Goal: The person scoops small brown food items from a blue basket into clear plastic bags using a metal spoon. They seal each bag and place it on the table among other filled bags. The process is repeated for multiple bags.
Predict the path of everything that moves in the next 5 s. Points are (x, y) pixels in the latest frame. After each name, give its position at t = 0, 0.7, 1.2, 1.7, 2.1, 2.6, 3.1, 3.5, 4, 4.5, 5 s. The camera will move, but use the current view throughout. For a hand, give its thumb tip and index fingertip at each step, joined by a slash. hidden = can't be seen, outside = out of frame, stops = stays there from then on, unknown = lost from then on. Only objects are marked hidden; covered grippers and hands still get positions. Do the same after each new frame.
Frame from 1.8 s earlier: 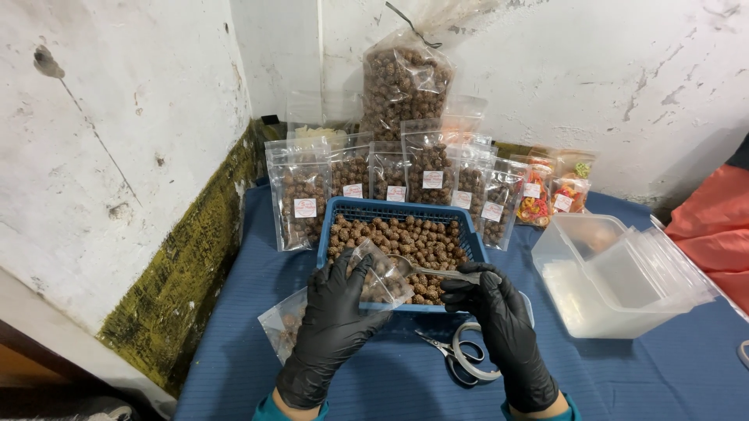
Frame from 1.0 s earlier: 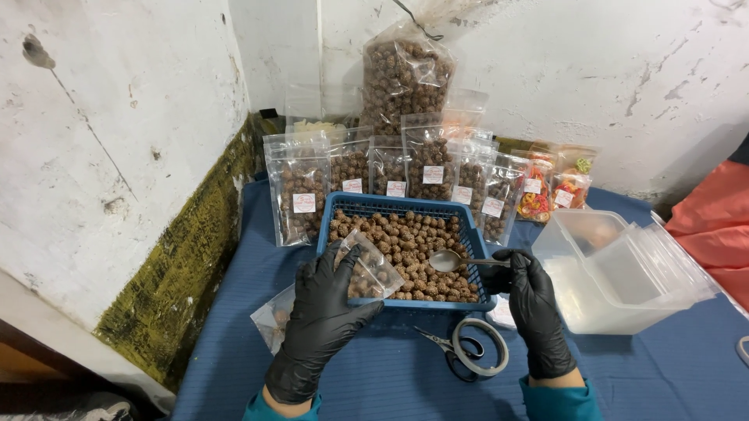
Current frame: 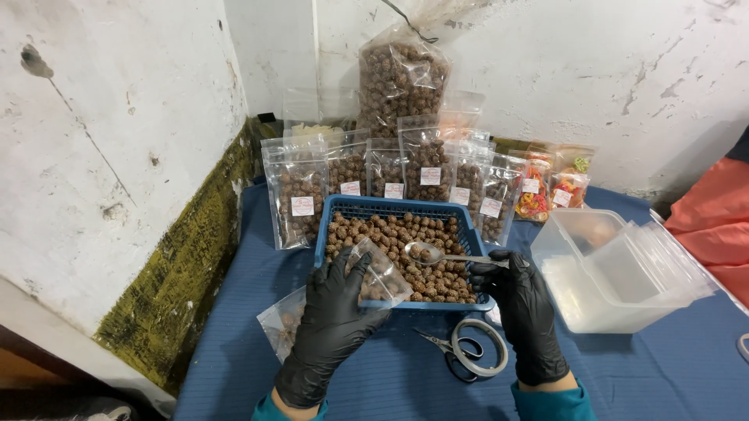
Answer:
metal spoon: (452, 257) (470, 256) (452, 261) (455, 251) (434, 271) (486, 253) (468, 260) (469, 253) (464, 262) (458, 261) (444, 265)
left hand: (394, 308)/(371, 253) (378, 304)/(355, 252) (380, 304)/(357, 251) (387, 307)/(364, 251) (389, 307)/(366, 250) (389, 307)/(364, 251) (388, 309)/(364, 252) (387, 309)/(364, 252) (388, 308)/(364, 252) (390, 307)/(366, 251) (395, 310)/(370, 252)
right hand: (518, 257)/(490, 256) (510, 262)/(489, 254) (490, 262)/(471, 261) (510, 258)/(486, 252) (494, 273)/(466, 268) (508, 267)/(493, 258) (472, 279)/(468, 270) (493, 266)/(479, 259) (503, 260)/(487, 261) (508, 259)/(486, 261) (513, 264)/(484, 265)

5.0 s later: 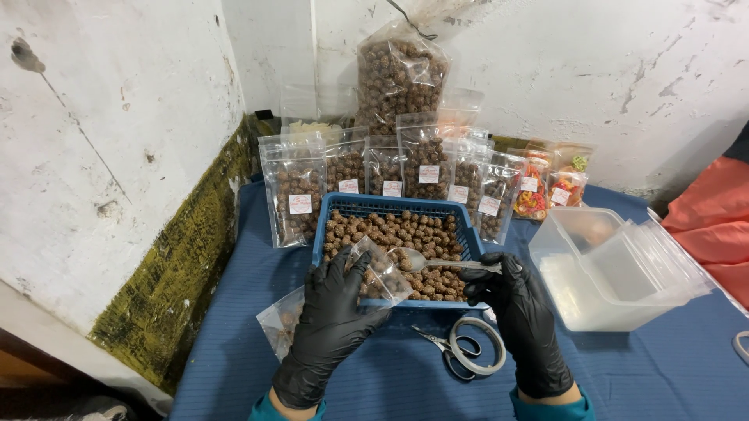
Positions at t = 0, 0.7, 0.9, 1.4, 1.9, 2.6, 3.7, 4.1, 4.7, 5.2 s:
metal spoon: (442, 263) (462, 254) (466, 264) (460, 269) (454, 285) stops
clear zip bag of brown snacks: (335, 298) (341, 289) (361, 271) (373, 284) (400, 298) (422, 296) (413, 291) (399, 314) (402, 284) (402, 299)
left hand: (393, 308)/(369, 250) (393, 304)/(364, 244) (395, 296)/(342, 229) (406, 308)/(338, 238) (394, 319)/(302, 241) (378, 323)/(348, 263) (407, 317)/(395, 288) (399, 308)/(392, 276) (379, 295)/(374, 266) (396, 312)/(386, 269)
right hand: (511, 262)/(482, 263) (522, 263)/(498, 257) (512, 257)/(491, 258) (490, 281)/(506, 268) (437, 317)/(433, 298) (467, 296)/(459, 286) (423, 326)/(416, 320) (416, 344)/(410, 319) (416, 322)/(407, 318) (406, 332)/(391, 306)

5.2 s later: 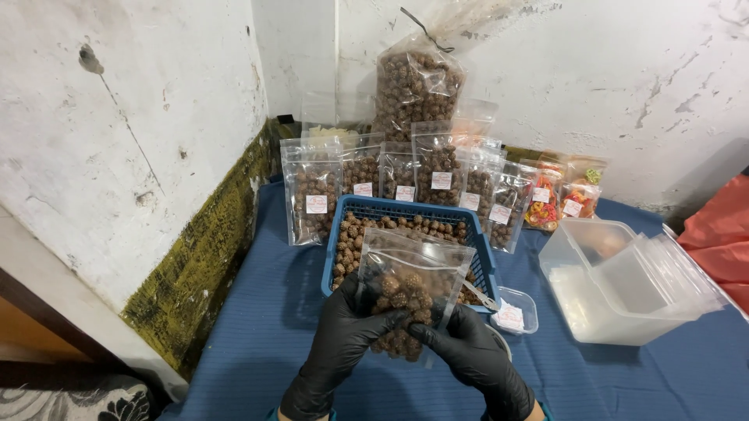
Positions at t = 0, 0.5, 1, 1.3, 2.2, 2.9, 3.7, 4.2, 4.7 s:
metal spoon: (468, 285) (468, 285) (468, 285) (468, 285) (468, 285) (468, 285) (468, 285) (457, 264) (444, 251)
clear zip bag of brown snacks: (410, 296) (414, 304) (390, 322) (387, 326) (394, 299) (370, 308) (376, 307) (346, 304) (348, 306)
left hand: (403, 308)/(395, 267) (387, 297)/(394, 291) (390, 301)/(377, 277) (393, 304)/(387, 289) (383, 295)/(360, 248) (421, 342)/(385, 265) (405, 334)/(378, 269) (374, 321)/(343, 263) (379, 324)/(344, 263)
right hand: (412, 328)/(399, 303) (413, 331)/(416, 319) (404, 337)/(395, 309) (398, 342)/(388, 316) (426, 333)/(425, 290) (425, 305)/(425, 292) (449, 294)/(441, 269) (490, 285)/(485, 273) (467, 266)/(459, 253)

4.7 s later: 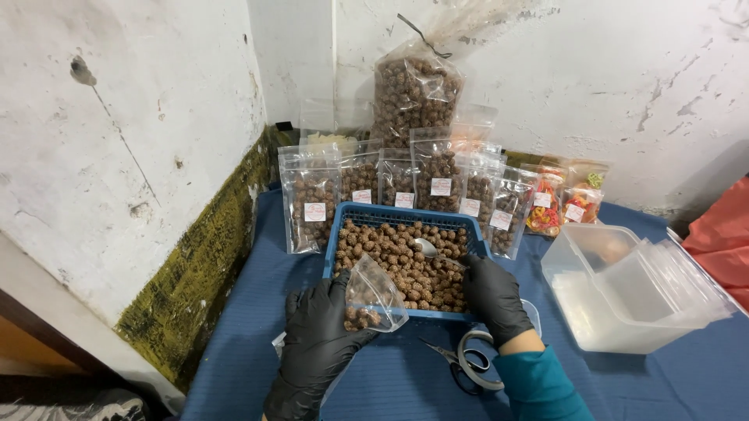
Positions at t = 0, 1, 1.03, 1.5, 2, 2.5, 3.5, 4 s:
metal spoon: (445, 258) (457, 277) (457, 278) (447, 284) (455, 279) (447, 287) (455, 275) (448, 281)
clear zip bag of brown snacks: (349, 313) (361, 318) (361, 318) (366, 314) (370, 317) (374, 329) (342, 321) (344, 320)
left hand: (380, 331)/(344, 270) (399, 336)/(357, 275) (400, 336)/(358, 275) (421, 329)/(359, 264) (425, 320)/(371, 262) (428, 326)/(379, 263) (386, 318)/(342, 256) (389, 318)/(344, 253)
right hand: (469, 271)/(461, 258) (488, 291)/(480, 277) (487, 292)/(480, 278) (474, 292)/(470, 281) (481, 291)/(476, 279) (478, 301)/(473, 285) (485, 284)/(477, 274) (473, 286)/(464, 277)

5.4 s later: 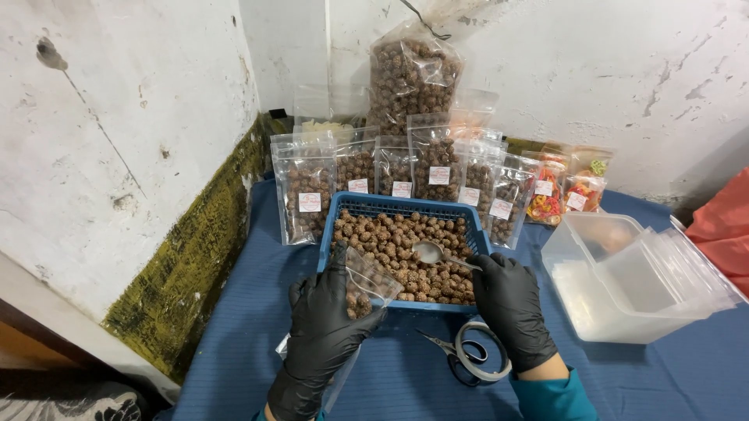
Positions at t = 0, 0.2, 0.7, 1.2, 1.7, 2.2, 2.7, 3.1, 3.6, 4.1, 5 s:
metal spoon: (449, 260) (446, 266) (440, 263) (435, 274) (458, 259) (446, 264) (448, 264) (449, 260) (454, 276) (469, 290) (469, 290)
clear zip bag of brown snacks: (343, 313) (343, 312) (345, 314) (357, 321) (349, 316) (346, 315) (354, 320) (364, 312) (388, 302) (396, 302) (437, 261)
left hand: (385, 306)/(341, 247) (387, 308)/(338, 242) (390, 309)/(344, 245) (401, 310)/(360, 248) (395, 310)/(349, 247) (393, 311)/(345, 247) (401, 311)/(358, 247) (411, 317)/(361, 247) (427, 326)/(358, 254) (408, 318)/(332, 243) (419, 312)/(414, 278)
right hand: (474, 270)/(469, 257) (472, 273)/(466, 264) (467, 272)/(461, 264) (467, 289)/(462, 274) (483, 268)/(480, 259) (473, 272)/(468, 263) (485, 280)/(474, 266) (484, 281)/(478, 261) (487, 291)/(483, 279) (426, 307)/(420, 298) (450, 314)/(446, 269)

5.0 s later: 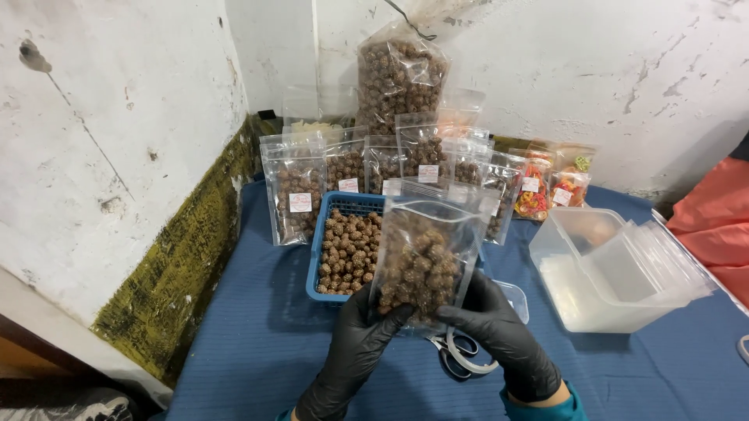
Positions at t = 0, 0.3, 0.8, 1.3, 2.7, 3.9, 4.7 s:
clear zip bag of brown snacks: (425, 257) (418, 265) (422, 274) (417, 277) (396, 314) (394, 343) (389, 347)
left hand: (407, 308)/(402, 275) (405, 311)/(398, 273) (403, 307)/(404, 278) (400, 310)/(394, 289) (393, 294)/(396, 275) (392, 291)/(398, 284) (395, 297)/(390, 297)
right hand: (438, 309)/(434, 265) (425, 317)/(415, 279) (424, 318)/(417, 271) (421, 310)/(408, 288) (412, 300)/(414, 309) (406, 297)/(405, 280) (401, 296)/(389, 290)

